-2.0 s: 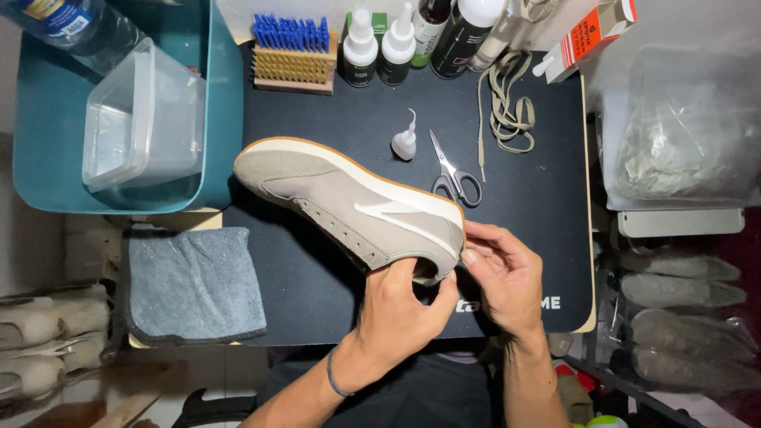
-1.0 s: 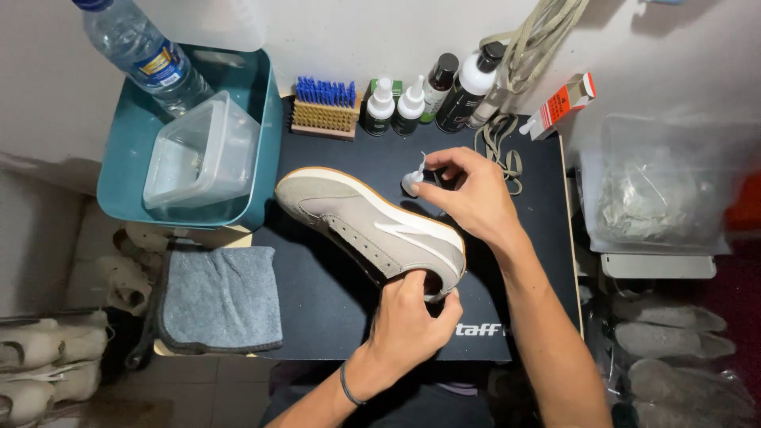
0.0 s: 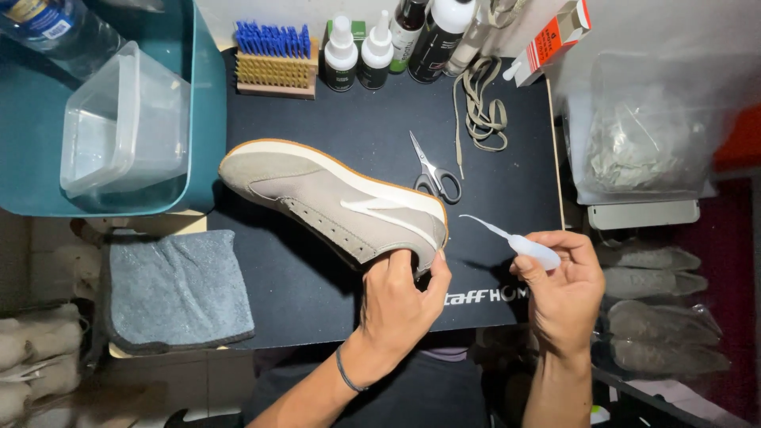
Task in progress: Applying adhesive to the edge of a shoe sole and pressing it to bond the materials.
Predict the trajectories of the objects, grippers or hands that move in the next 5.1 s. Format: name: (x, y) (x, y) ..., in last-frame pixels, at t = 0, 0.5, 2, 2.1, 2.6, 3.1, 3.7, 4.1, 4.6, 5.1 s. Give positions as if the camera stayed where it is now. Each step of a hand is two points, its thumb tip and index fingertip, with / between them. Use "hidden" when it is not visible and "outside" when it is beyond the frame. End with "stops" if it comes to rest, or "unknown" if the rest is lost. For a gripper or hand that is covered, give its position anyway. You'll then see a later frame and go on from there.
beige sneaker with orange sole: (339, 206) (337, 206) (336, 203) (335, 202) (336, 203) (335, 204) (336, 203) (336, 201) (338, 201) (347, 186)
small white glue bottle with thin nozzle: (534, 251) (563, 237) (548, 232) (548, 231) (545, 230) (545, 231) (545, 229) (547, 230) (556, 231) (547, 220)
left hand: (435, 253)/(417, 265) (437, 259)/(422, 247) (438, 258)/(415, 259) (437, 258)/(415, 261) (437, 257)/(417, 256) (437, 258)/(418, 256) (440, 261)/(416, 259) (441, 258)/(415, 259) (450, 253)/(418, 256) (437, 248)/(404, 280)
right hand: (517, 256)/(541, 241) (569, 240)/(566, 222) (548, 232)/(550, 220) (548, 230)/(548, 219) (544, 229)/(547, 218) (545, 229)/(546, 219) (546, 227)/(550, 219) (549, 228)/(549, 221) (560, 229)/(558, 226) (557, 224)/(550, 219)

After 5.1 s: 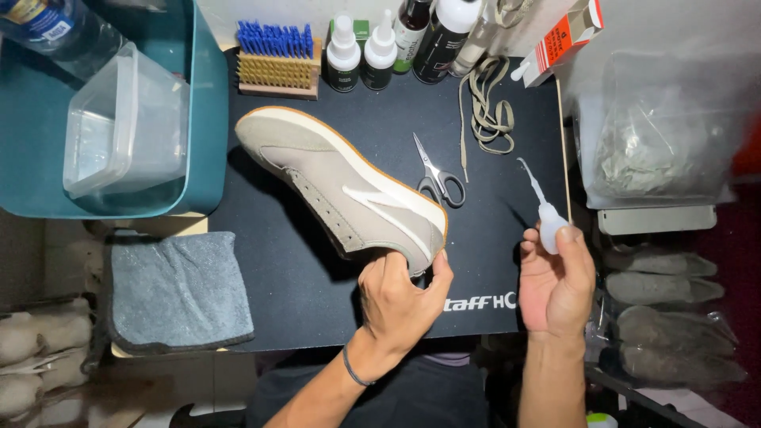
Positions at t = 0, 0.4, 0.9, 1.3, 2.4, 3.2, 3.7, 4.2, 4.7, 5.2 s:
beige sneaker with orange sole: (346, 190) (345, 191) (344, 195) (343, 196) (361, 197) stops
small white glue bottle with thin nozzle: (552, 227) (502, 212) (511, 177) stops
left hand: (438, 254)/(403, 286) (428, 263)/(393, 291) (427, 267)/(391, 296) (424, 268)/(390, 294) (436, 281)/(407, 290) (439, 285)/(406, 293) (437, 281)/(414, 290) (435, 275)/(416, 280) (438, 273)/(422, 275) (440, 271)/(422, 276)
right hand: (562, 231)/(556, 226) (506, 223)/(520, 203) (502, 181)/(529, 158) (495, 225)/(512, 218) (445, 268)/(441, 237) (446, 271)/(445, 245) (446, 270)/(445, 244) (462, 256)/(440, 228) (456, 261)/(441, 226) (463, 249)/(445, 222)

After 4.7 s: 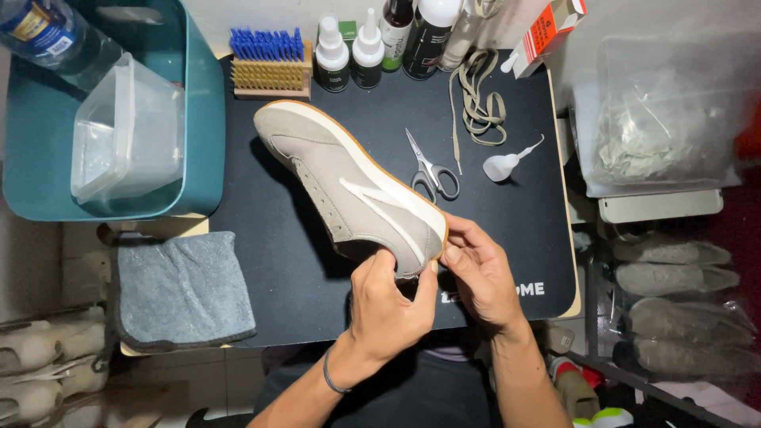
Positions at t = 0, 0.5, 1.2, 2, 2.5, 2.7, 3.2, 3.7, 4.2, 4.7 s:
left hand: (428, 261)/(414, 264) (432, 260)/(414, 265) (438, 255)/(421, 260) (441, 252)/(422, 260) (443, 252)/(424, 260) (442, 251)/(423, 260) (440, 253)/(420, 265) (441, 255)/(421, 265) (444, 254)/(419, 269) (446, 262)/(410, 282)
right hand: (447, 249)/(433, 217) (455, 238)/(438, 213) (459, 234)/(444, 201) stops

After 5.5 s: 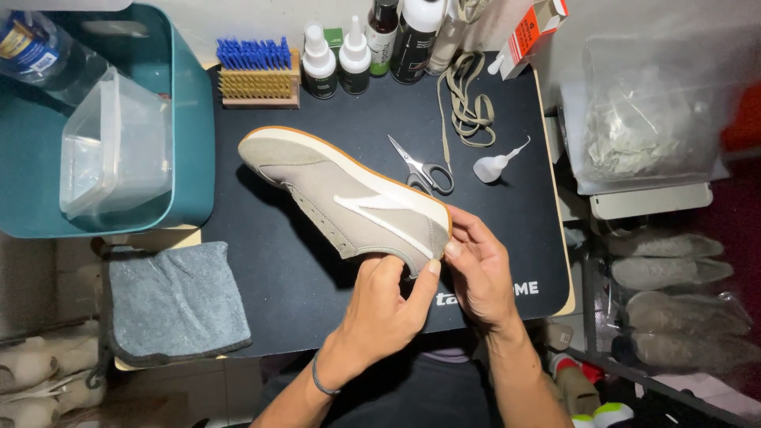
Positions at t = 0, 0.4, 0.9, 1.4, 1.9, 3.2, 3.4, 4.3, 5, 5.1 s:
beige sneaker with orange sole: (347, 199) (349, 194) (347, 197) (344, 195) (345, 194) (335, 196) stops
left hand: (433, 265)/(410, 288) (433, 260)/(411, 283) (438, 262)/(405, 285) (431, 260)/(391, 293) (431, 269)/(400, 271) (421, 261)/(380, 302) (417, 260)/(383, 298) (415, 256)/(392, 288) stops
right hand: (446, 243)/(438, 207) (449, 242)/(440, 205) (446, 248)/(437, 213) (441, 251)/(433, 230) (434, 252)/(424, 240) stops

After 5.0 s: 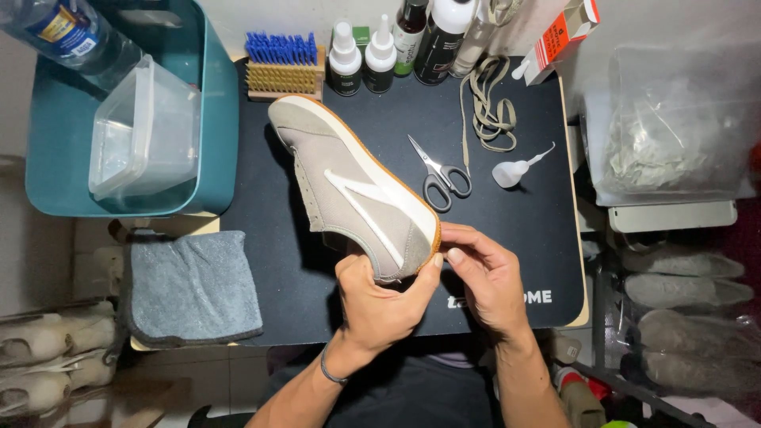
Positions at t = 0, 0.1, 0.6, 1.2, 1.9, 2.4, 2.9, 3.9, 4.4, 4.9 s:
beige sneaker with orange sole: (352, 189) (352, 188) (359, 192) (361, 192) (361, 194) (362, 193) (365, 192) stops
small white glue bottle with thin nozzle: (510, 174) (510, 174) (510, 174) (510, 174) (508, 176) (528, 239) (564, 255) (585, 261) (575, 261) (575, 263)
left hand: (437, 256)/(408, 287) (438, 255)/(405, 288) (445, 258)/(409, 288) (434, 260)/(410, 290) (435, 258)/(409, 290) (436, 258)/(416, 285) (441, 257)/(425, 279) (452, 243)/(412, 278) stops
right hand: (450, 251)/(438, 235) (450, 252)/(438, 236) (452, 253)/(449, 222) (468, 236)/(464, 219) (499, 186)/(516, 174) (514, 248)/(529, 230) (553, 259)/(563, 246) (578, 262)/(579, 255) (567, 262)/(570, 252) (568, 263)/(571, 254)

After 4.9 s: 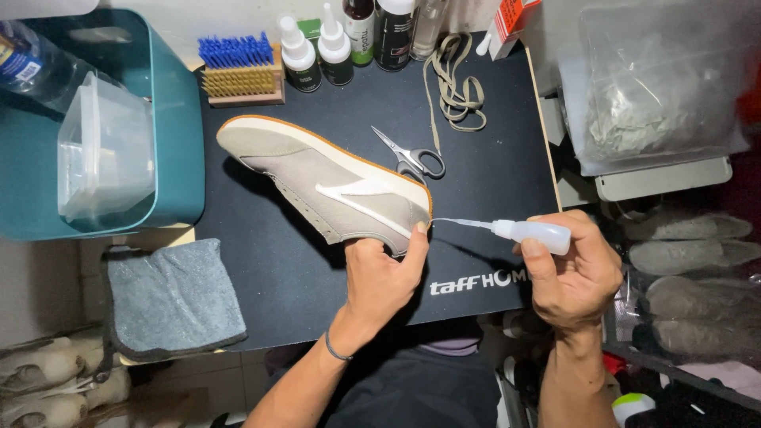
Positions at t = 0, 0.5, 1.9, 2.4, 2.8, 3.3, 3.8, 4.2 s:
small white glue bottle with thin nozzle: (534, 234) (533, 235) (531, 235) (530, 233) (530, 234) (531, 236) (560, 223) (536, 206)
left hand: (419, 228)/(380, 268) (420, 228)/(379, 268) (420, 228)/(384, 267) (421, 227)/(383, 267) (420, 227)/(380, 267) (420, 227)/(385, 266) (435, 230)/(403, 260) (427, 237)/(405, 251)
right hand: (531, 236)/(536, 226) (529, 236)/(533, 226) (527, 236)/(535, 228) (527, 235)/(534, 228) (528, 236)/(534, 226) (527, 240)/(536, 231) (557, 227)/(559, 222) (530, 215)/(538, 206)

